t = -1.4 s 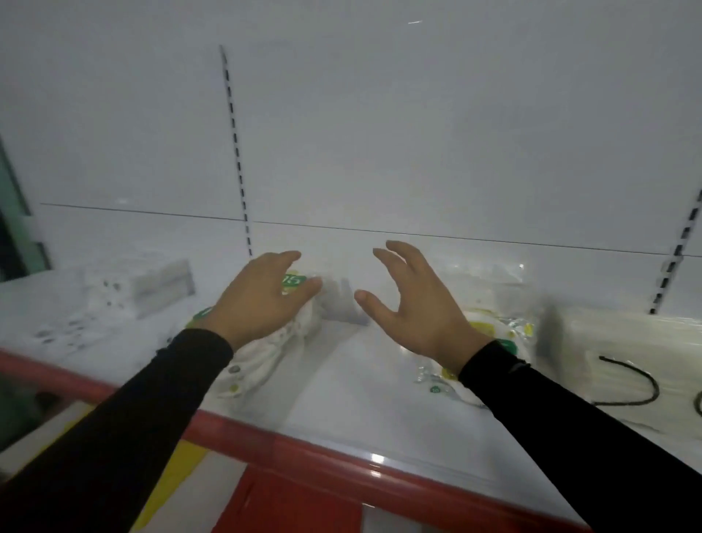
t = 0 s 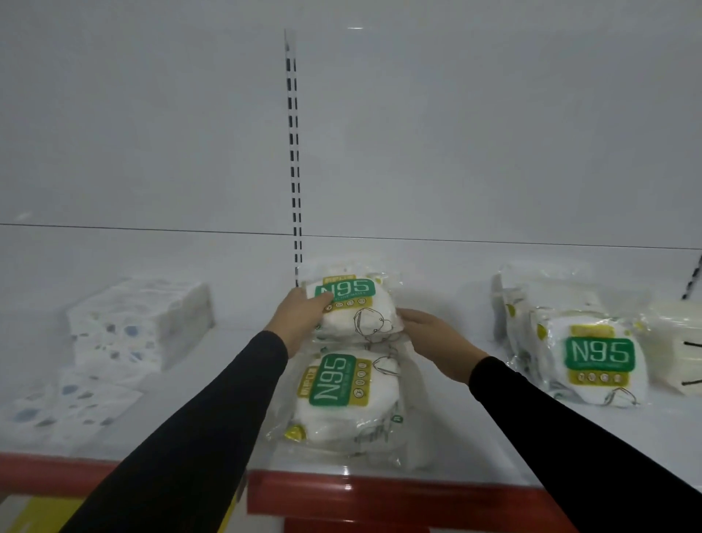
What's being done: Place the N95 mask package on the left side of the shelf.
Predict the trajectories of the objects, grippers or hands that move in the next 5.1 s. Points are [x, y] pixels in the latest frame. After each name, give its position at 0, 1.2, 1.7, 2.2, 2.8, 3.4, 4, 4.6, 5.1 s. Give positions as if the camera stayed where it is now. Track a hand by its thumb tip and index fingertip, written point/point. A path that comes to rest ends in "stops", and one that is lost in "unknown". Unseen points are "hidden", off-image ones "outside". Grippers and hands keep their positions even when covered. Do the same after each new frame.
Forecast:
N95 mask package: [353, 303] [253, 270] [302, 282] [422, 326] [449, 322] stops
N95 mask package: [343, 390] [343, 390] [343, 390] [343, 390] [343, 390] [343, 390] [343, 390] [255, 370] [264, 304]
left hand: [330, 290]/[318, 295] [243, 267]/[244, 261] [292, 276]/[291, 270] [422, 329]/[392, 301] [442, 342]/[412, 305] [439, 335]/[415, 309] [304, 306]/[282, 287] [238, 361]/[239, 324] [244, 303]/[242, 305]
right hand: [398, 320]/[384, 320] [276, 361]/[301, 321] [381, 337]/[385, 312] [435, 339]/[445, 307] [464, 339]/[471, 312] [457, 334]/[482, 309] [352, 348]/[362, 352] [308, 342]/[321, 333] [295, 301]/[290, 310]

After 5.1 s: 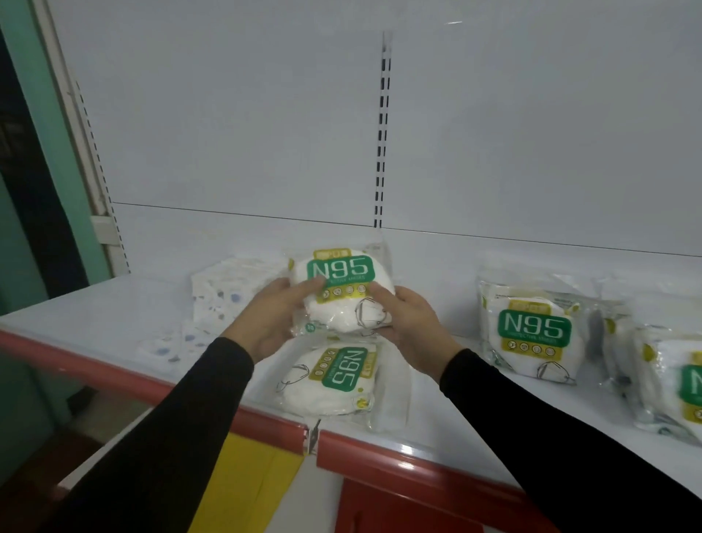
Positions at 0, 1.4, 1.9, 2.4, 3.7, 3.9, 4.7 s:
N95 mask package: [342, 286] [545, 356] [553, 359] [553, 359] hidden hidden hidden
N95 mask package: [332, 376] [332, 376] [332, 376] [338, 376] [548, 377] stops
N95 mask package: [373, 314] [373, 314] [373, 314] [373, 314] [373, 314] [373, 314] [358, 328]
left hand: [326, 282]/[323, 285] [516, 352]/[492, 313] [496, 325]/[468, 299] [327, 358]/[299, 344] [511, 371]/[488, 345] [472, 343]/[454, 325] [340, 329]/[333, 325]
right hand: [370, 286]/[365, 294] [549, 370]/[568, 348] [551, 331]/[587, 288] [363, 359]/[363, 354] [577, 379]/[601, 365] [590, 342]/[613, 315] [374, 321]/[386, 326]

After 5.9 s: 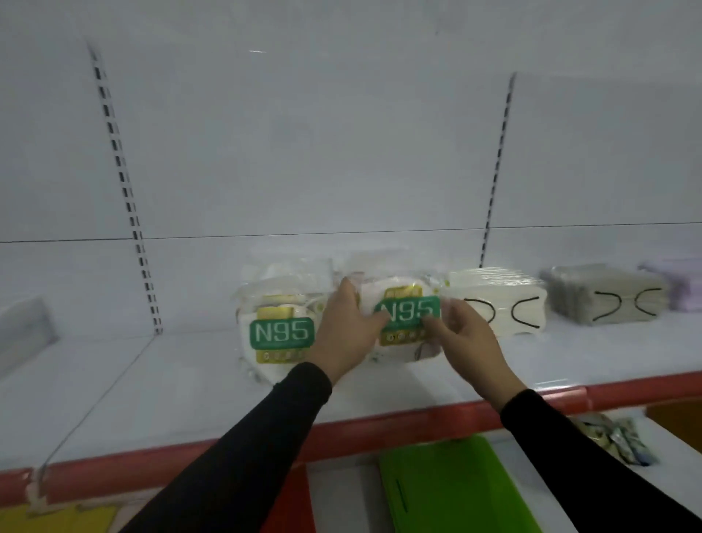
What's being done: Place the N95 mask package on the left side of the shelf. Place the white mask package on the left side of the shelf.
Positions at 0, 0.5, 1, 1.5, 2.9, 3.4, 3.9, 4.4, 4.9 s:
stack of blue-patterned masks: [22, 333] [22, 333] [22, 333] [22, 333] [22, 333] [22, 333] [22, 333] outside [2, 332]
left hand: [387, 309]/[368, 282] [392, 339]/[352, 304] [270, 348]/[249, 332] outside outside outside outside outside outside
right hand: [426, 315]/[426, 309] [427, 335]/[437, 311] [340, 348]/[338, 312] [6, 435]/[39, 373] outside outside outside outside outside

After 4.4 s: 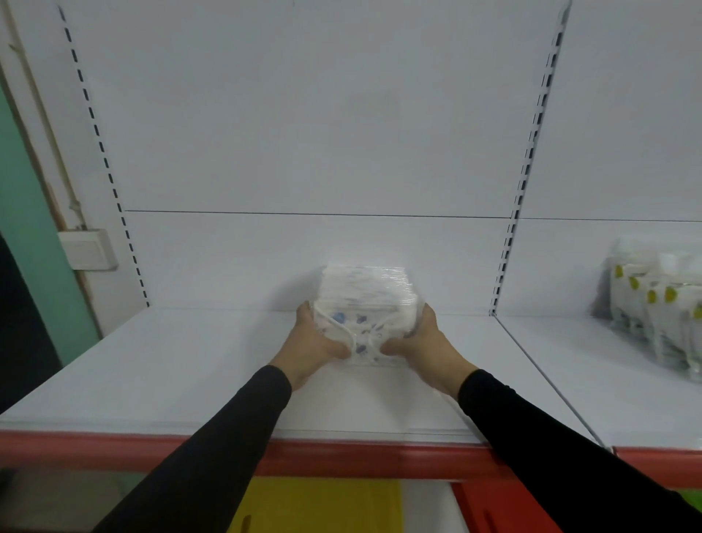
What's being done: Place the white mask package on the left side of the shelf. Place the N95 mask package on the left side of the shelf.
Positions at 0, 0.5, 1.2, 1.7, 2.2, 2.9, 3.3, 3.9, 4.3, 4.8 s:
left hand: [354, 353]/[326, 309] [350, 346]/[319, 299] [343, 327]/[311, 295] [339, 331]/[310, 296] [315, 294]/[297, 266] [534, 348]/[509, 316] outside/[690, 313] outside outside/[701, 304] outside
right hand: [379, 357]/[392, 312] [384, 342]/[398, 290] [388, 334]/[391, 295] [395, 333]/[397, 305] [423, 313]/[443, 276] [676, 400]/outside outside outside outside outside

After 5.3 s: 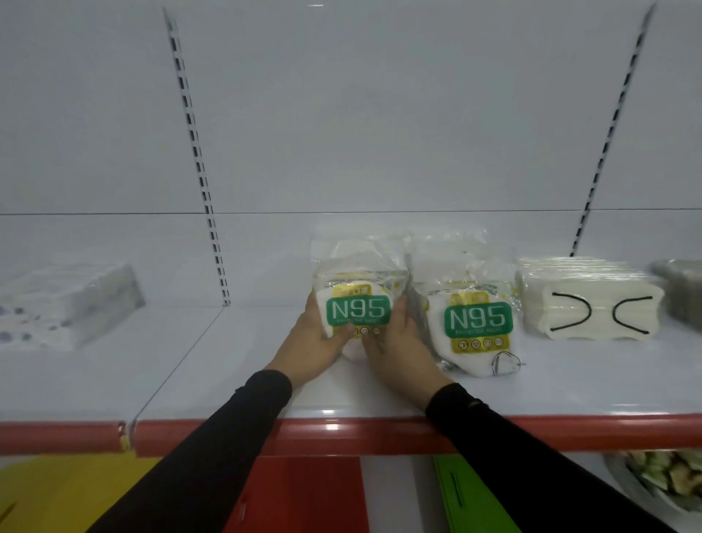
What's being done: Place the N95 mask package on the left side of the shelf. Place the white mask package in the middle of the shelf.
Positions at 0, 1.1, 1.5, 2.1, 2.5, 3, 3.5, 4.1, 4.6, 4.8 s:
N95 mask package: [475, 325] [472, 322] [467, 310] [476, 314] stops
white mask package with black loops: [590, 300] [590, 300] [590, 300] [590, 300] [590, 300] [590, 300] [597, 300] [597, 296] [604, 293] [593, 296]
left hand: [351, 325]/[339, 292] [468, 351]/[422, 292] [458, 339]/[418, 279] [466, 327]/[426, 280] [548, 309]/[512, 264] [636, 318]/[565, 261] [603, 320]/[524, 281] [602, 316]/[518, 270] [594, 320]/[513, 273] [575, 324]/[508, 278]
right hand: [368, 334]/[406, 293] [481, 337]/[492, 294] [474, 325]/[485, 289] [487, 328]/[490, 290] [559, 308]/[579, 270] [655, 320]/[694, 278] [639, 326]/[623, 301] [621, 320]/[620, 287] [629, 300]/[636, 233] [593, 309]/[576, 244]

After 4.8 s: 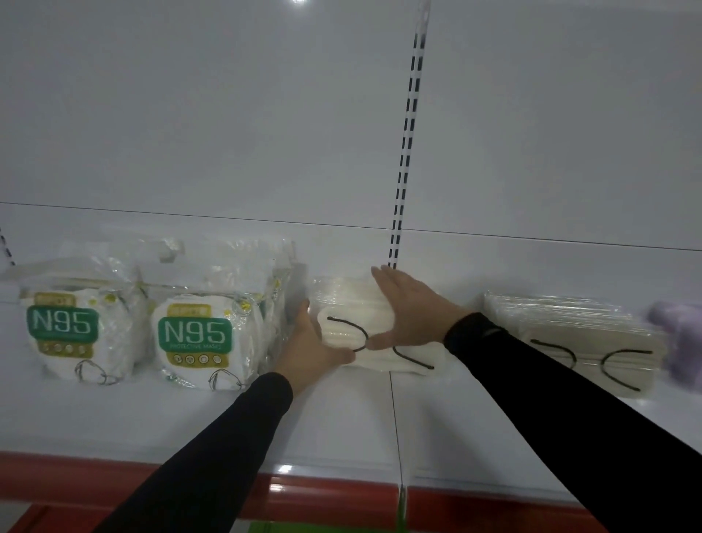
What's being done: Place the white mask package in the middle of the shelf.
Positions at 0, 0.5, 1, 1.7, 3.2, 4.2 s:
left hand: [355, 356]/[308, 299] [356, 344]/[307, 298] [360, 344]/[311, 301] [339, 318]/[308, 295] [434, 353]/[402, 302] [581, 372]/[506, 324]
right hand: [364, 341]/[375, 267] [382, 345]/[388, 268] [405, 362]/[425, 333] [425, 333]/[460, 279] [535, 374]/[550, 318] [645, 380]/[667, 325]

